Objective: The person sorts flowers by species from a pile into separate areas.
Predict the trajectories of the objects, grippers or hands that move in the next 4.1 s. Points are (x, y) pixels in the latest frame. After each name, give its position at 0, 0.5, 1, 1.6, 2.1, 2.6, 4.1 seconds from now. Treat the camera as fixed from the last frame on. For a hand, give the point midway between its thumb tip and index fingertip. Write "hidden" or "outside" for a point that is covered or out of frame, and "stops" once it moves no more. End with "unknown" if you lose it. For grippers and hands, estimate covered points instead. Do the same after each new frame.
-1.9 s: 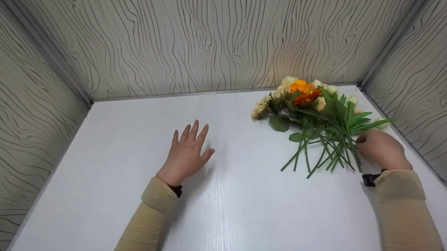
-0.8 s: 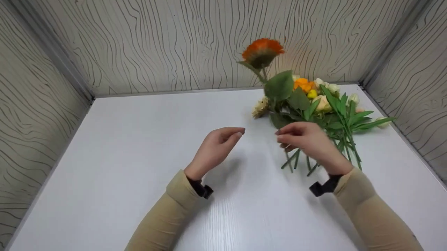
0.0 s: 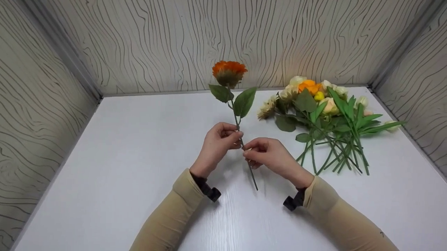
orange gerbera daisy: (236, 119) (157, 118) (118, 127) (116, 131) (121, 124) stops
left hand: (245, 137) (163, 133) (123, 142) (121, 144) (133, 122) (223, 131) (283, 170)
right hand: (249, 157) (263, 142) (264, 143) (262, 145) (268, 142) (323, 128) (344, 151)

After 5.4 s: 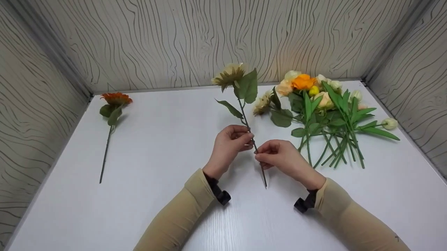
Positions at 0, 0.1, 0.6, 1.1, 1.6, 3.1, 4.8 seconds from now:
cream gerbera daisy: (245, 119) (245, 119) (245, 119) (192, 111) (125, 121) stops
left hand: (256, 138) (256, 138) (254, 138) (196, 127) (129, 135) (243, 141) (293, 162)
right hand: (261, 162) (260, 162) (258, 164) (261, 156) (262, 156) (330, 122) (351, 124)

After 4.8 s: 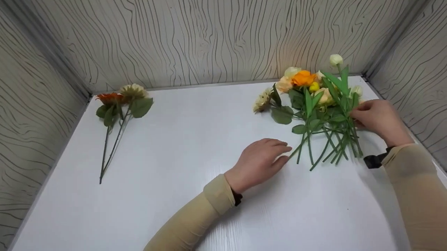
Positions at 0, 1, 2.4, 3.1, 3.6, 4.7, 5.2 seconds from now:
white tulip: (347, 105) (248, 118) (176, 126) stops
left hand: (294, 159) (257, 125) (183, 131) (180, 129) (231, 129) (311, 178) unknown
right hand: (352, 120) (262, 153) (263, 148) (263, 148) (285, 134) (353, 128) (353, 131)

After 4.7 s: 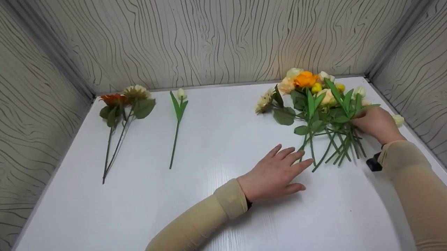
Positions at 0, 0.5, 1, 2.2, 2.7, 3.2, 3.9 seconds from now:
pale pink tulip: (349, 120) (349, 120) (347, 105) (248, 117) (245, 117) (183, 122) (183, 121)
right hand: (356, 129) (356, 132) (351, 118) (263, 153) stops

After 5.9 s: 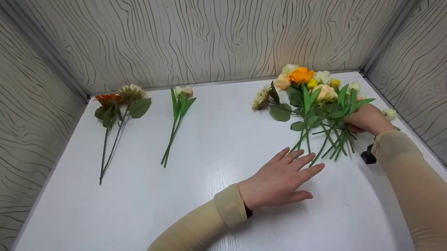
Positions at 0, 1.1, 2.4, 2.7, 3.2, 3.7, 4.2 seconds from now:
yellow tulip: hidden (266, 122) (243, 123) (204, 116) (182, 120) stops
left hand: (322, 187) (265, 126) (250, 126) (213, 118) (190, 125) (189, 126) (202, 117)

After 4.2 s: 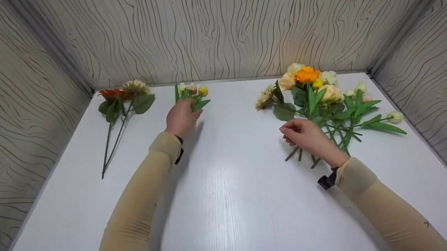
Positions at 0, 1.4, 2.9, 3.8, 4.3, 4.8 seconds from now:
peach rose: (318, 119) (318, 121) (336, 122) (278, 114) (273, 114) (273, 113)
left hand: (206, 114) (309, 171) (306, 169) (283, 145) (277, 146) (275, 147)
right hand: (287, 137) (329, 131) (344, 120) (287, 115) (281, 119) (279, 120)

